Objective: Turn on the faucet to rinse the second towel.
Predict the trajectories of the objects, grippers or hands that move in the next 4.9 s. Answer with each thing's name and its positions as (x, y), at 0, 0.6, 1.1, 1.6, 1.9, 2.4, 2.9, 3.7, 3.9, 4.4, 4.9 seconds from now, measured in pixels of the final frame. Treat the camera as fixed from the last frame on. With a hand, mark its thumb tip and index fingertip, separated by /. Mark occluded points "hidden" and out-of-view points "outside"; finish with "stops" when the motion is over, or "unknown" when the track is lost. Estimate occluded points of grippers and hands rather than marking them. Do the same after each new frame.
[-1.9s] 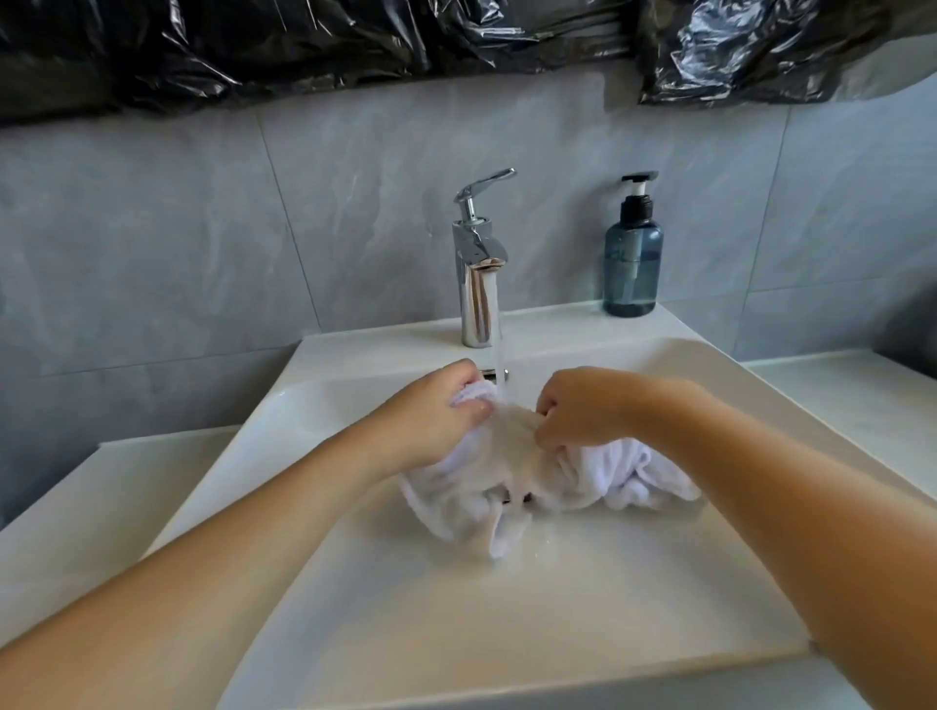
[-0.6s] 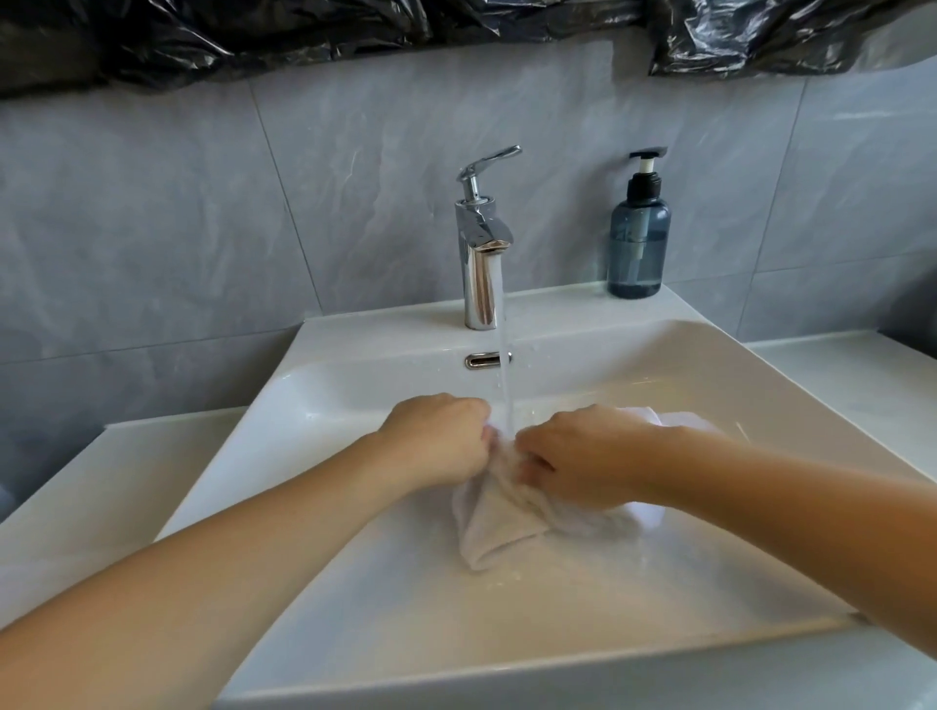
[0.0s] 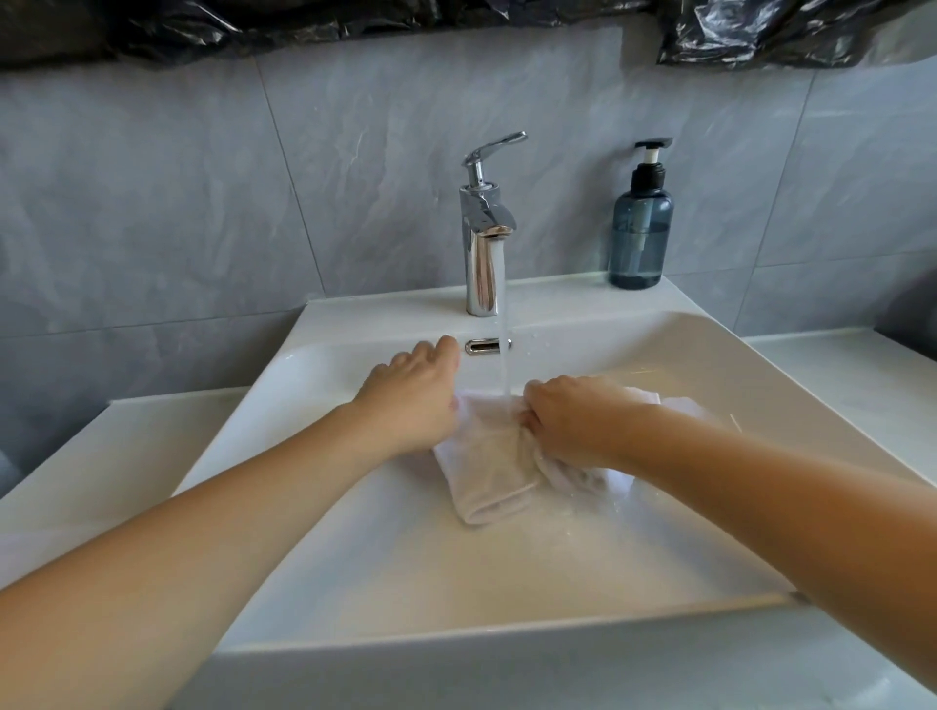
white wet towel: (509, 451) (515, 431) (520, 435) (517, 448) (521, 442) (495, 426) (493, 416) (484, 449) (489, 455) (470, 467) (472, 432)
left hand: (457, 394)/(450, 369) (480, 416)/(469, 391) (490, 430)/(491, 425) (495, 444)/(486, 405) (483, 396)/(478, 399) (470, 391)/(472, 395) (453, 393)/(453, 379) (480, 406)/(475, 408) (478, 407)/(470, 412) (493, 448)/(491, 447) (457, 395)/(453, 404)
right hand: (529, 409)/(542, 416) (535, 442)/(528, 432) (541, 425)/(536, 425) (535, 450)/(557, 440) (529, 390)/(541, 378) (509, 426)/(540, 415) (532, 439)/(538, 402) (516, 433)/(518, 432) (526, 434)/(535, 441) (539, 432)/(542, 428) (505, 426)/(526, 421)

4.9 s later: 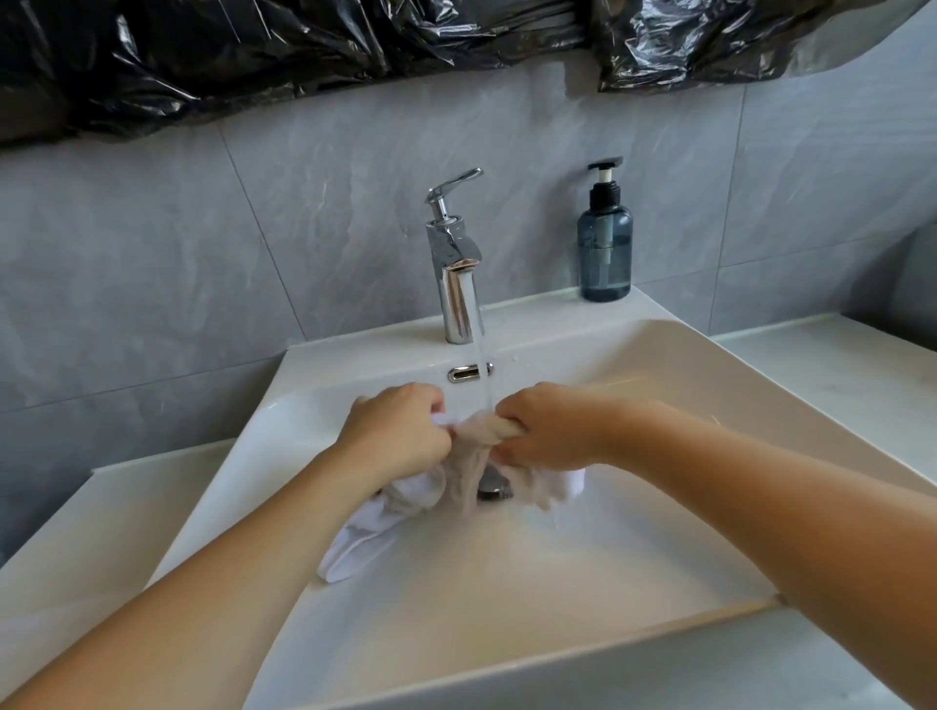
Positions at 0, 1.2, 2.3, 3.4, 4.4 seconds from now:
white wet towel: (461, 461) (483, 483) (493, 482) (474, 471) (490, 500)
left hand: (443, 425)/(440, 435) (476, 451)/(461, 463) (483, 478)/(464, 472) (445, 437)/(447, 412) (535, 459)/(497, 468)
right hand: (493, 451)/(514, 445) (526, 435)/(526, 435) (537, 477)/(525, 458) (535, 415)/(525, 418) (536, 409)/(546, 426)

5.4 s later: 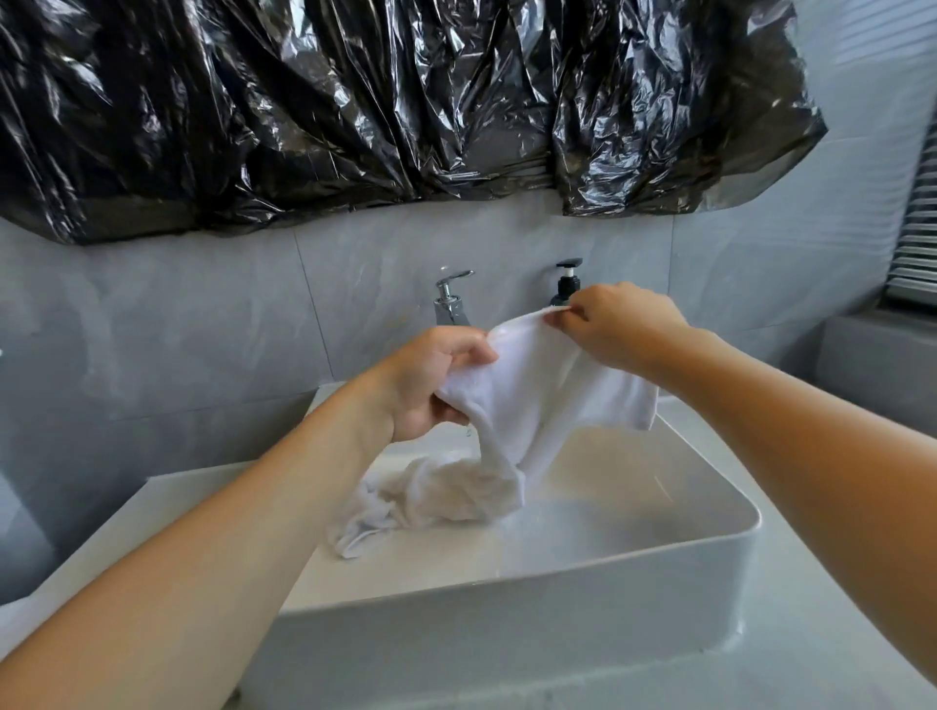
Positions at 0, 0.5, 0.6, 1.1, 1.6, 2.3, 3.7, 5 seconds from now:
white wet towel: (505, 432) (497, 481) (499, 479) (500, 480) (500, 479) (494, 482) (472, 483) (455, 470)
left hand: (496, 364)/(503, 364) (465, 401)/(471, 400) (468, 388)/(473, 390) (448, 380)/(470, 382) (453, 387)/(474, 384) (447, 384)/(465, 380) (448, 397)/(450, 393) (434, 375)/(430, 380)
right hand: (548, 305)/(575, 321) (513, 383)/(500, 385) (505, 381)/(500, 384) (487, 361)/(485, 371) (483, 360)/(485, 370) (516, 372)/(500, 383) (474, 391)/(473, 389) (488, 387)/(468, 382)

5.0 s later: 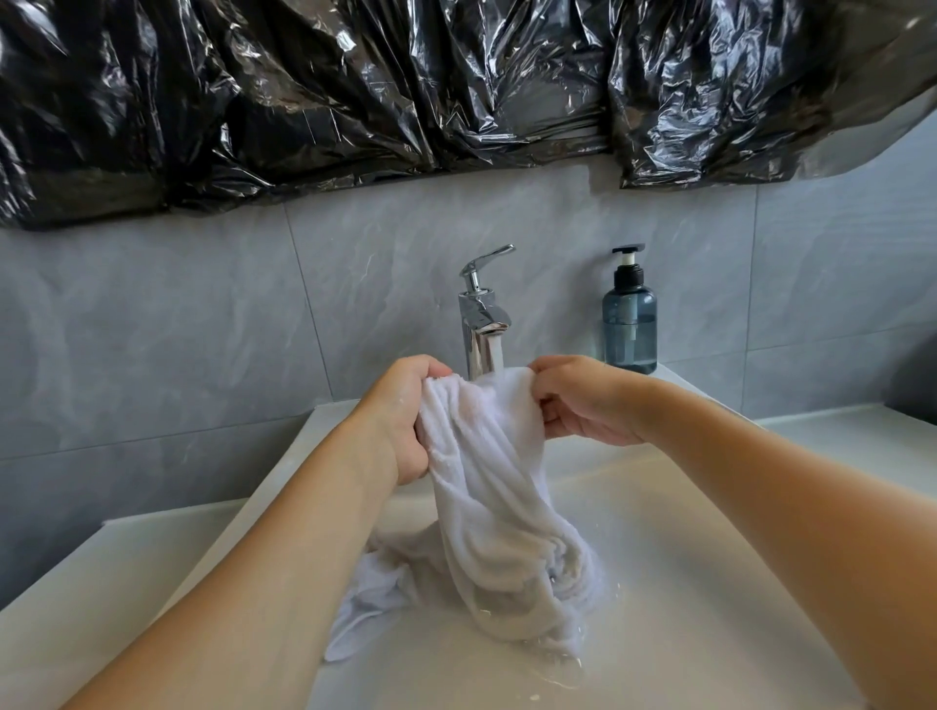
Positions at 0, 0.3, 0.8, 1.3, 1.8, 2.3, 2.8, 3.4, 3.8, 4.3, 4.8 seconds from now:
white wet towel: (490, 520) (498, 522) (497, 524) (510, 520) (507, 509) (523, 495) (533, 500) (522, 503) (510, 517) (495, 509) (491, 505)
left hand: (461, 385)/(455, 392) (458, 381)/(457, 390) (461, 410)/(479, 394) (525, 489)/(505, 484) (514, 421)/(496, 411) (478, 394)/(492, 404) (510, 415)/(526, 407) (483, 399)/(505, 398) (520, 430)/(524, 438) (419, 383)/(429, 387) (471, 405)/(471, 406)
right hand: (533, 403)/(505, 397) (530, 429)/(500, 383) (543, 352)/(544, 367) (592, 331)/(570, 325) (538, 399)/(543, 411) (564, 361)/(567, 374) (581, 359)/(583, 370) (561, 375)/(576, 386) (530, 391)/(534, 405) (525, 437)/(516, 445) (503, 397)/(501, 415)

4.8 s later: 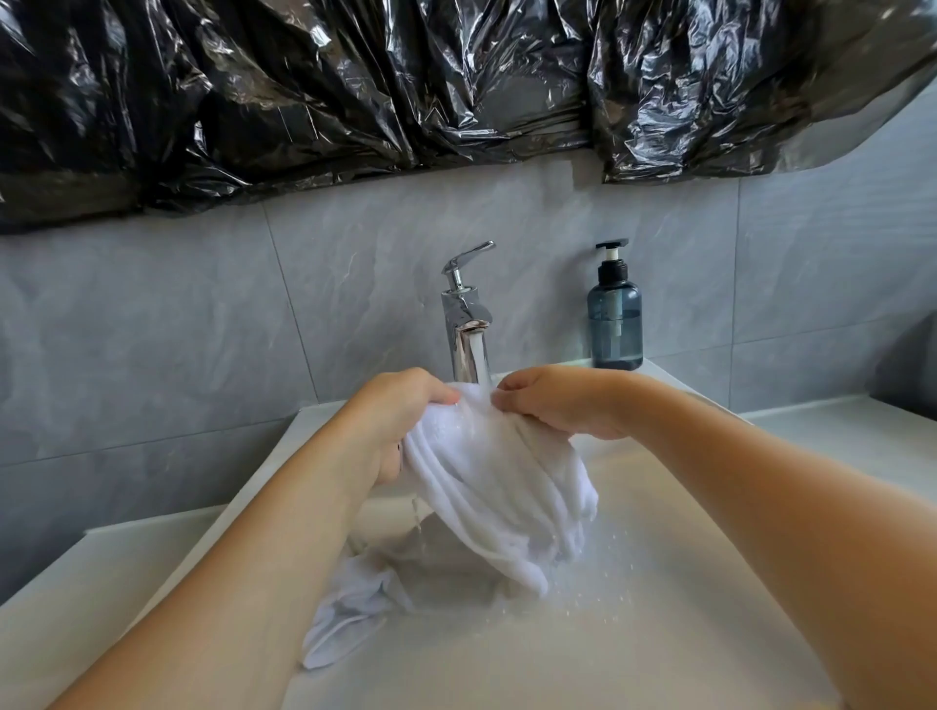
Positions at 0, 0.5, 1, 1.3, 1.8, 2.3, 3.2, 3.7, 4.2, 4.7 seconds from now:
white wet towel: (476, 505) (453, 504) (454, 506) (454, 517) (470, 521) (475, 506) (502, 500) (463, 496) (461, 487) (480, 494)
left hand: (454, 404)/(454, 406) (399, 372)/(393, 370) (388, 380)/(382, 377) (395, 390)/(389, 384) (507, 489)/(472, 443) (470, 409)/(464, 425) (487, 393)/(493, 392) (393, 362)/(399, 370) (385, 369)/(383, 342) (450, 428)/(427, 388)
right hand: (487, 396)/(485, 413) (497, 429)/(501, 426) (484, 477)/(480, 403) (477, 438)/(503, 440) (495, 391)/(488, 391) (496, 404)/(505, 404) (551, 359)/(554, 384) (485, 465)/(483, 405) (495, 410)/(476, 410) (501, 386)/(497, 392)

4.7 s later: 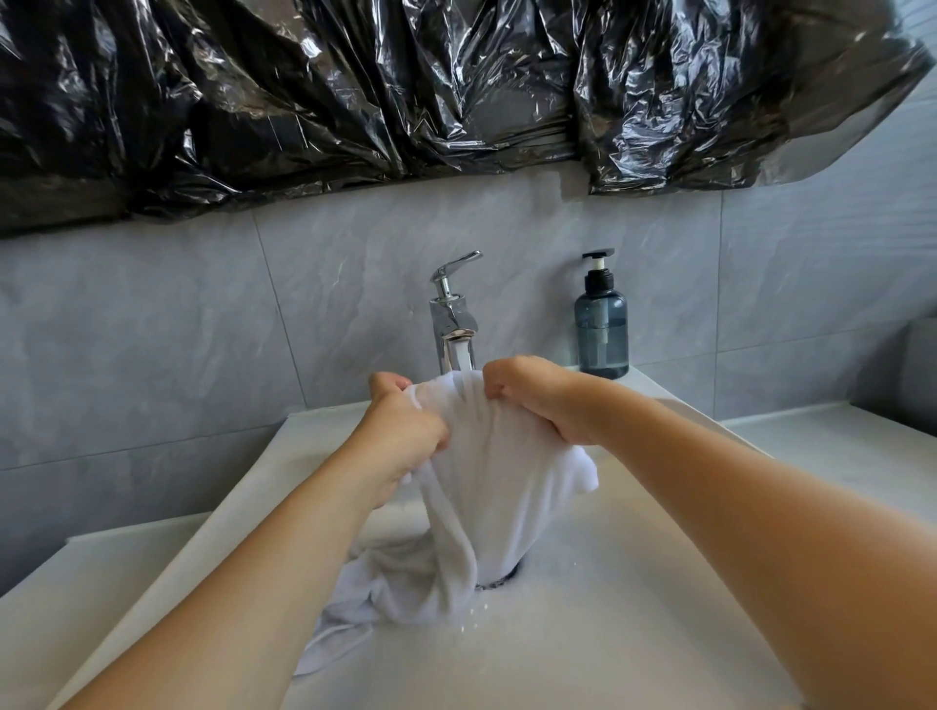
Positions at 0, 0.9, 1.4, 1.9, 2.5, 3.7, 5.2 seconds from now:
white wet towel: (466, 501) (487, 503) (470, 494) (431, 499) (437, 499) (500, 487) (500, 490)
left hand: (437, 435)/(414, 395) (492, 414)/(505, 424) (469, 373)/(457, 381) (360, 367)/(364, 371) (371, 370)/(355, 370) (476, 409)/(478, 425) (481, 376)/(480, 409)
right hand: (487, 394)/(483, 399) (511, 351)/(542, 380) (485, 361)/(517, 401) (471, 454)/(480, 414) (452, 436)/(466, 431) (530, 358)/(545, 359) (543, 400)/(541, 391)

